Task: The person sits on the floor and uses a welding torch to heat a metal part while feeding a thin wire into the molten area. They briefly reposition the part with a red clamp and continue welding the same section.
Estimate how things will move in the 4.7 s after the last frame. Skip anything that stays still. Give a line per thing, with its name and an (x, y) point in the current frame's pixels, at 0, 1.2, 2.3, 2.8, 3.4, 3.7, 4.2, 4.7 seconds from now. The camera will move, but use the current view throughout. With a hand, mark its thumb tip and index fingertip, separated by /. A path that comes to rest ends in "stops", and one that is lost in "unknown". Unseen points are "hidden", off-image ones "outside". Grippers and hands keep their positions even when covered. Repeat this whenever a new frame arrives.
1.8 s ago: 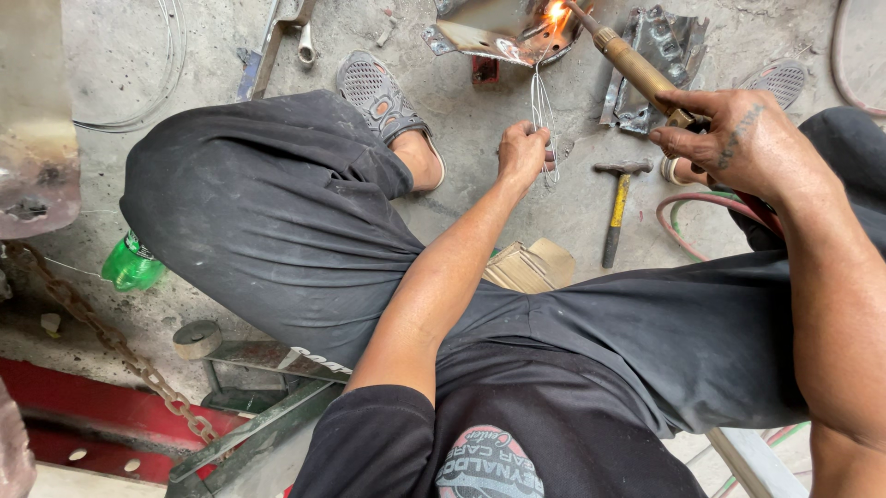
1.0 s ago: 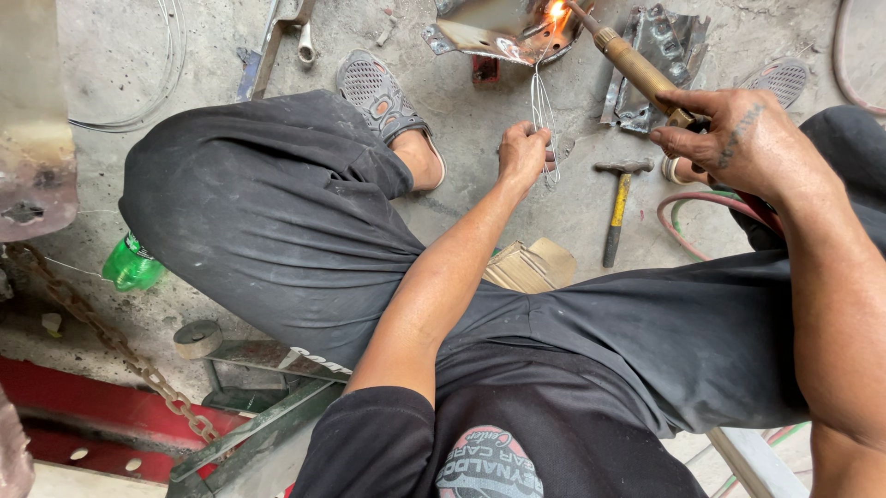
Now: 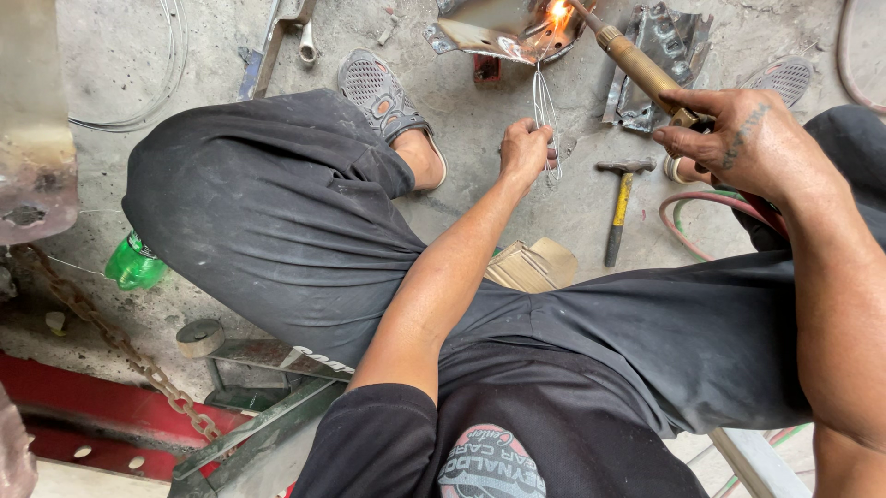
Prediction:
brass welding torch: (641, 69) (641, 69) (640, 70) (776, 29) (868, 80) (661, 66) (531, 47) (516, 51)
folded thin filler wire: (547, 118) (547, 118) (549, 118) (572, 119) (502, 142) stops
left hand: (547, 127)/(550, 134) (548, 126)/(551, 132) (550, 131)/(553, 137) (564, 151)/(557, 155) (605, 124)/(602, 105) (670, 39)/(656, 52) (550, 21)/(541, 45) (532, 37)/(531, 56)
right hand: (663, 144)/(669, 101) (662, 142)/(667, 101) (661, 143)/(669, 102) (771, 136)/(794, 67) (790, 199)/(845, 128) (648, 233)/(695, 148) (671, 15)/outside outside

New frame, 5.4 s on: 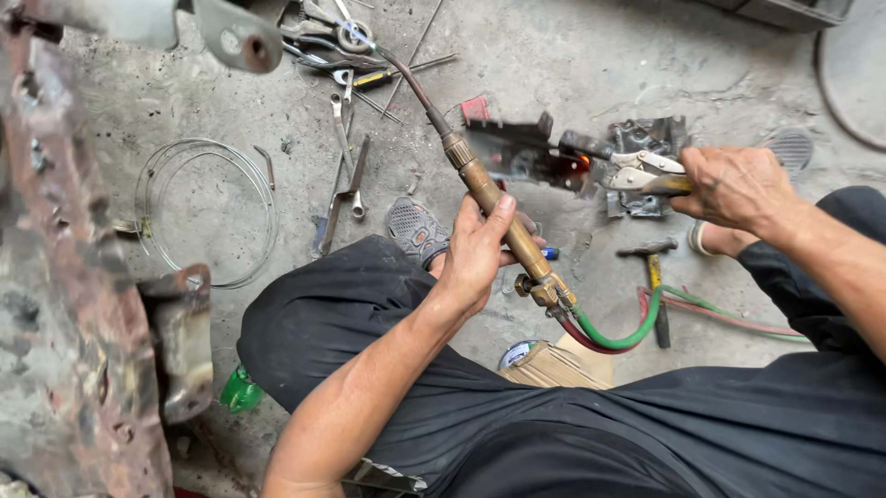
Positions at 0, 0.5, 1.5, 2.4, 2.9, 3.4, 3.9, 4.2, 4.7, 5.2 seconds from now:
brass welding torch: (493, 205) (481, 213) (469, 211) (474, 205) (481, 206) (479, 198) (536, 206) (588, 195) (617, 204) (586, 226)
bent steel bracket: (533, 152) (536, 94) (519, 132) (528, 139) (525, 147) stops
yellow-handled locking pliers: (662, 176) (588, 179) (552, 218) (563, 216) (608, 208) (658, 144) (683, 167) stops
left hand: (506, 199)/(509, 200) (489, 200)/(491, 206) (474, 194)/(476, 204) (484, 199)/(484, 205) (493, 202)/(494, 208) (495, 198)/(487, 193) (549, 233)/(539, 215) (608, 284)/(604, 269) (628, 300)/(621, 274) (614, 305)/(611, 270)
right hand: (675, 207)/(701, 172) (586, 201)/(605, 176) (552, 246)/(559, 237) (587, 237)/(584, 235) (636, 229)/(637, 210) (637, 168)/(669, 130) (557, 302)/(580, 249) (625, 281)/(616, 247) (665, 284)/(664, 250) (631, 268)/(633, 251)

